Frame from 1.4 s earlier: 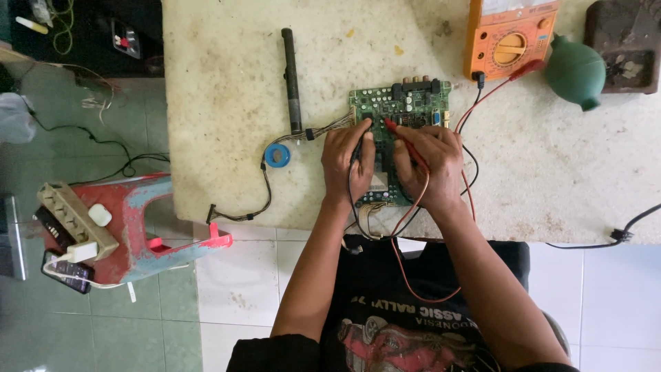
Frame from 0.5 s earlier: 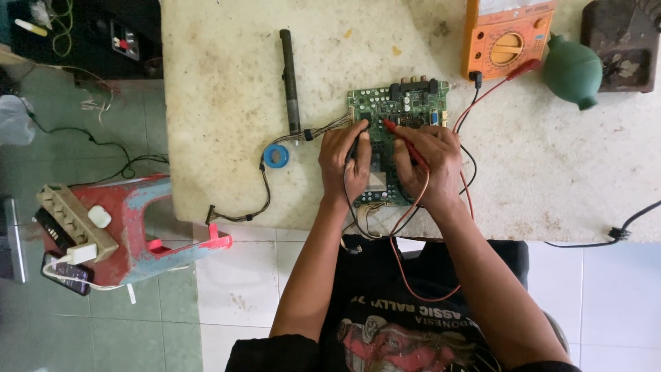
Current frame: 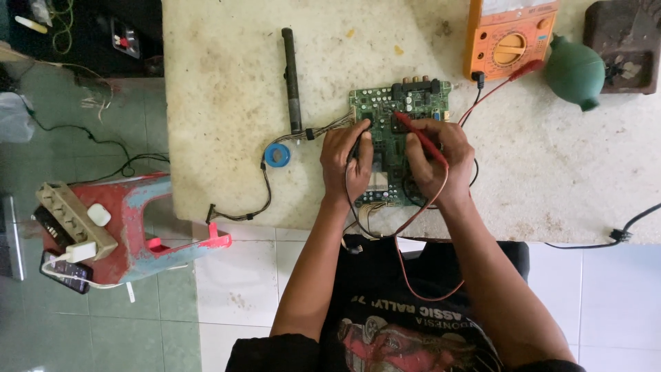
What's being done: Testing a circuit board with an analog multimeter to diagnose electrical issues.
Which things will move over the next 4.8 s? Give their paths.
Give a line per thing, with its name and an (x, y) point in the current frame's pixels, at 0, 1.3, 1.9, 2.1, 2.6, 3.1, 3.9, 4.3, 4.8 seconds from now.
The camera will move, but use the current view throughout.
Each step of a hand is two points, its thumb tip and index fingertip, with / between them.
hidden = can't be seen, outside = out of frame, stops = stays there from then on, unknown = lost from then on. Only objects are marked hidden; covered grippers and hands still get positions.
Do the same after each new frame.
red multimeter probe: (421, 137) (418, 120) (418, 120) (420, 121) (418, 121) (418, 120) (443, 135) (432, 147) (462, 138)
black multimeter probe: (357, 144) (358, 144) (357, 144) (357, 144) (357, 144) (357, 144) (344, 139) stops
left hand: (365, 134)/(368, 117) (365, 133)/(369, 118) (365, 134)/(369, 118) (365, 134)/(369, 119) (365, 134)/(368, 118) (365, 133)/(369, 117) (349, 132)/(357, 121) stops
right hand: (411, 138)/(414, 123) (409, 123)/(409, 113) (410, 123)/(408, 115) (411, 123)/(411, 114) (411, 123)/(409, 115) (411, 122)/(409, 115) (431, 130)/(433, 124) (419, 142)/(421, 136) (447, 129)/(451, 126)

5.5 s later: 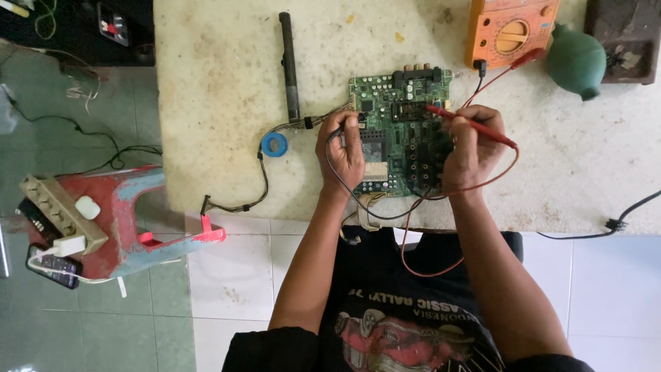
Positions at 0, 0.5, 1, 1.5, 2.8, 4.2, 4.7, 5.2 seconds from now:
red multimeter probe: (470, 124) (527, 138) (517, 139) (516, 140) (435, 204) (509, 256) (497, 182) (561, 217)
black multimeter probe: (344, 126) (348, 126) (349, 126) (349, 127) (349, 127) (369, 147) (411, 234) (455, 281)
left hand: (350, 119)/(357, 112) (355, 121)/(360, 116) (358, 122)/(361, 116) (358, 122)/(362, 117) (355, 119)/(362, 113) (369, 160)/(371, 145) (418, 237)/(430, 224) (462, 294)/(471, 281)
right hand: (457, 116)/(462, 112) (520, 138)/(523, 133) (512, 137)/(513, 132) (511, 138)/(512, 134) (427, 217)/(425, 222) (483, 284)/(482, 252) (445, 195)/(482, 187) (542, 239)/(542, 229)

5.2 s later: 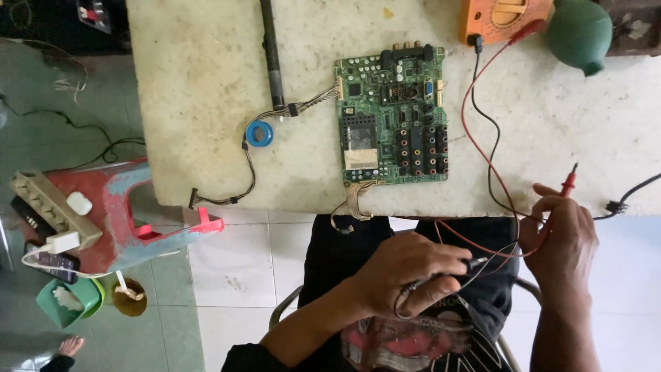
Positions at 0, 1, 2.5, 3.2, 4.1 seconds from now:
red multimeter probe: (560, 202) (503, 138) (492, 135) stops
black multimeter probe: (446, 272) (418, 124) (421, 129) stops
left hand: (454, 285)/(463, 272) (444, 120)/(441, 112) (438, 126)/(439, 117) stops
right hand: (539, 225)/(539, 214) (479, 127)/(486, 124) (469, 127)/(472, 121) stops

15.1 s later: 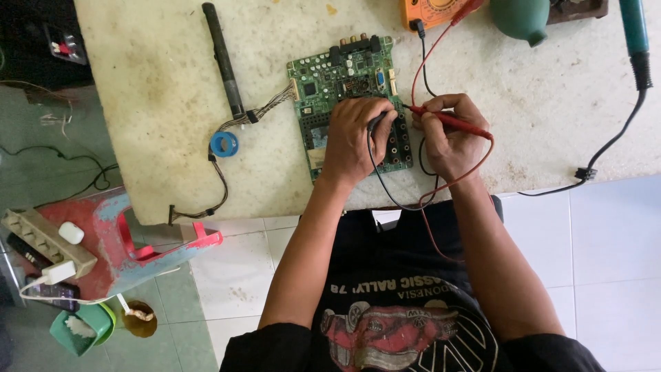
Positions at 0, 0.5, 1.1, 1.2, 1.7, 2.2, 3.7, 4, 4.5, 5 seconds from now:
red multimeter probe: (448, 120) (448, 119) (454, 122) (454, 122) (457, 123) (457, 122) (474, 183) (456, 190) (485, 192) (436, 204)
black multimeter probe: (378, 120) (378, 120) (370, 116) (370, 117) (350, 107) (354, 108) (376, 196) (379, 202) stops
left hand: (393, 114)/(394, 107) (393, 115)/(394, 108) (386, 109)/(386, 104) (389, 108)/(389, 106) (358, 104)/(360, 93) (362, 103)/(364, 94) (391, 192)/(389, 181) (394, 195)/(392, 184) (395, 199)/(393, 195) (393, 199)/(392, 191)
right hand: (426, 114)/(427, 109) (426, 113)/(427, 109) (432, 113)/(438, 107) (432, 113)/(437, 109) (436, 113)/(443, 110) (436, 113)/(443, 111) (449, 172)/(458, 173) (433, 180)/(435, 176) (494, 191)/(478, 159) (426, 200)/(422, 182)

